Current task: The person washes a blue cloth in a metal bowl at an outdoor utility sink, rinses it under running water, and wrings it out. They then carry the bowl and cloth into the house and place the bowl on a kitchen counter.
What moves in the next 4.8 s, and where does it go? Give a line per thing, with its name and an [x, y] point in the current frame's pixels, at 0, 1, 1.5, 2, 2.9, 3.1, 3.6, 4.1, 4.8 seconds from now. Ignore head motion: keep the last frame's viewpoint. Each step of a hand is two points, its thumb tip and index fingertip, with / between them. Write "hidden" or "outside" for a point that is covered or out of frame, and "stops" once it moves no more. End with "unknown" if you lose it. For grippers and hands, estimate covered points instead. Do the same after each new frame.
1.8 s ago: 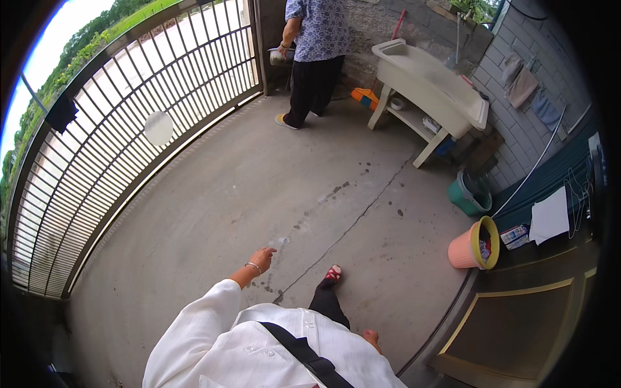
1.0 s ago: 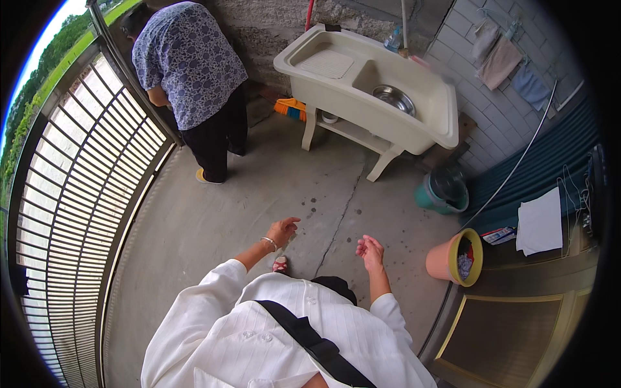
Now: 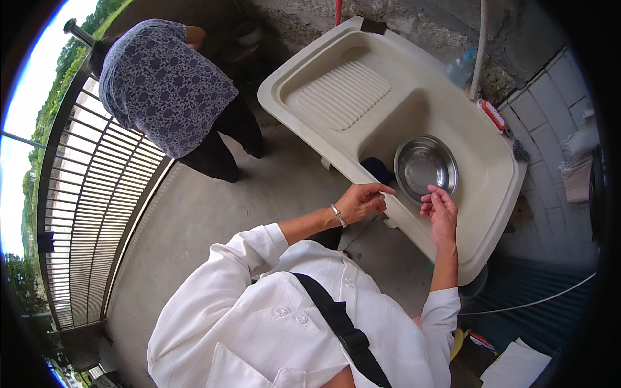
stainless steel bowl: [426, 169] [426, 169] [426, 169] [413, 177] [418, 170] stops
blue cloth: [376, 170] [376, 170] [376, 170] [376, 170] [376, 170] [380, 174] [410, 154] [420, 162] [413, 159]
left hand: [382, 196]/[391, 192] [400, 166]/[405, 162] [396, 169]/[398, 161] [389, 163]/[381, 161] [384, 159]/[378, 158] [368, 183]/[368, 178] [414, 161]/[412, 163] [411, 167]/[401, 163] [415, 160]/[414, 169]
right hand: [434, 191]/[428, 185] [409, 175]/[419, 162] [425, 175]/[428, 167] [413, 186]/[416, 164] [398, 188]/[396, 178] [407, 183]/[407, 174] [418, 166]/[410, 162] [415, 175]/[422, 164] [411, 161]/[411, 166]

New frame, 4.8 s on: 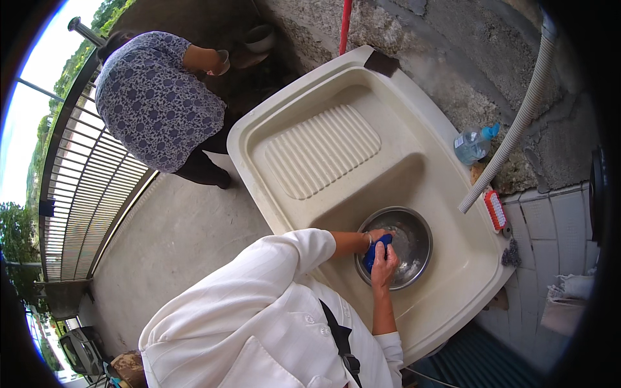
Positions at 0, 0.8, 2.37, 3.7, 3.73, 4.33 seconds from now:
blue cloth: [376, 250] [388, 252] [372, 229] [362, 225] [361, 227] [355, 230]
left hand: [394, 234]/[392, 240] [397, 235]/[393, 230] [388, 226]/[383, 243] [371, 236]/[367, 242] [372, 237]/[366, 241] [357, 224]/[353, 232]
right hand: [381, 243]/[382, 245] [400, 249]/[409, 246] [370, 229]/[368, 234] [372, 221]/[370, 227] [376, 224]/[373, 231] [356, 236]/[359, 236]

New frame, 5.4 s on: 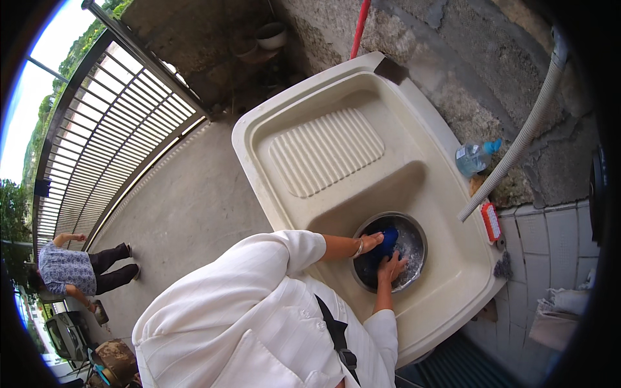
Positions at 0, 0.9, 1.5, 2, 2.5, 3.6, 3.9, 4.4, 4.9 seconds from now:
stainless steel bowl: [390, 252] [390, 252] [390, 252] [390, 252] [390, 252] [390, 252] [390, 252] [390, 252] [444, 253]
blue cloth: [380, 246] [381, 243] [388, 247] [404, 253] [419, 252] [465, 275] [470, 263] [463, 274] [455, 287]
left hand: [385, 234]/[378, 236] [379, 229]/[373, 232] [396, 231]/[397, 248] [409, 233]/[404, 231] [420, 238]/[423, 226] [455, 250]/[461, 232] [465, 241]/[466, 218] [454, 255]/[442, 257] [469, 281]/[473, 284]
right hand: [386, 255]/[394, 252] [387, 248]/[394, 246] [387, 241]/[389, 245] [416, 270]/[423, 262] [435, 262]/[433, 261] [502, 292]/[493, 294] [503, 281]/[500, 282] [475, 280]/[480, 268] [477, 289]/[483, 288]

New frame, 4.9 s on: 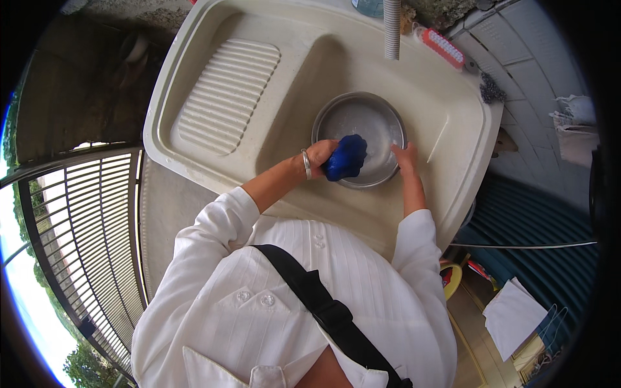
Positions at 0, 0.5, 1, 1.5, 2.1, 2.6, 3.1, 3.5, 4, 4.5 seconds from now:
stainless steel bowl: [359, 140] [379, 133] [414, 115] [379, 110] [398, 116] [394, 124] stops
blue cloth: [344, 157] [326, 173] [320, 175] [323, 180] [266, 125] [239, 100] [239, 99] [239, 105] [245, 99] [252, 87]
faucet with ribbed hose: [391, 29] [391, 29] [391, 29] [391, 29] [391, 29] [391, 29] outside outside outside outside
left hand: [348, 148]/[360, 147] [330, 161]/[344, 165] [319, 156]/[337, 164] [323, 157]/[343, 169] [258, 111]/[272, 110] [227, 121]/[225, 102] [242, 105]/[244, 89] [221, 121]/[219, 98] [244, 119]/[246, 96] [244, 104]/[251, 84]
right hand: [392, 146]/[399, 143] [415, 138]/[420, 133] [455, 135]/[461, 122] [411, 139]/[411, 140] [425, 140]/[436, 142] [437, 43]/[452, 25] unknown

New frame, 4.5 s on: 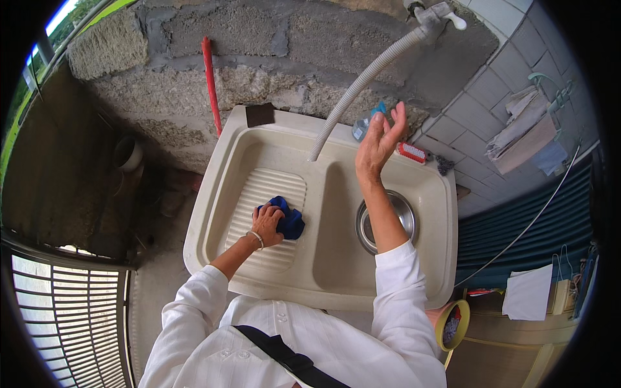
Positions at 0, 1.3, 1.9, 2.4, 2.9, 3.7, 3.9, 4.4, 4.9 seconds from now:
blue cloth: [283, 218] [286, 216] [281, 241] [286, 234] [282, 246] [281, 204] [276, 236] [269, 234] [271, 233]
left hand: [278, 232]/[282, 216] [285, 216]/[281, 207] [278, 232]/[277, 215] [286, 234]/[284, 216] [282, 230]/[281, 212] [287, 188]/[286, 182] [278, 224]/[280, 217] [275, 233]/[279, 222] [276, 227]/[279, 214]
right hand: [376, 114]/[400, 104] [290, 216]/[291, 205] [283, 234]/[282, 219] [289, 234]/[287, 217] [285, 228]/[286, 211] [290, 197]/[292, 192] [279, 233]/[281, 226] [274, 239]/[276, 229] [276, 234]/[278, 226]

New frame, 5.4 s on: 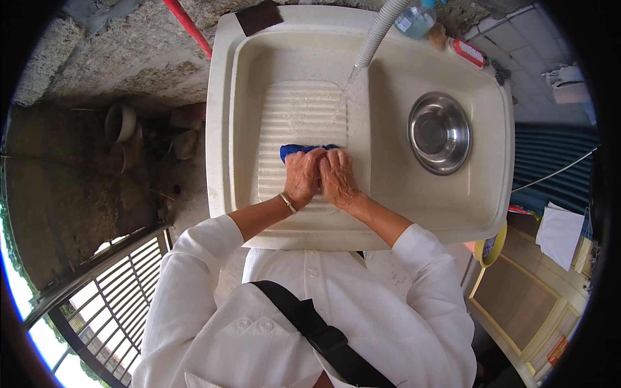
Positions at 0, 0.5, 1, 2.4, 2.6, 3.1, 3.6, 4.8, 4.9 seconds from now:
blue cloth: [310, 159] [317, 156] [313, 142] [313, 126] [311, 147] [318, 141] [316, 135] [322, 148] [322, 153]
left hand: [321, 152]/[323, 139] [315, 115]/[317, 101] [324, 119]/[320, 102] [323, 102]/[320, 88] [326, 141]/[329, 125] [319, 128]/[322, 112] [322, 129]/[325, 114] [325, 157]/[329, 138] [326, 155]/[330, 136]
right hand: [322, 162]/[321, 150] [330, 128]/[333, 122] [332, 127]/[330, 120] [331, 119]/[331, 109] [327, 157]/[327, 146] [330, 132]/[332, 127] [329, 137]/[329, 131] [327, 162]/[329, 152] [328, 158]/[329, 148]

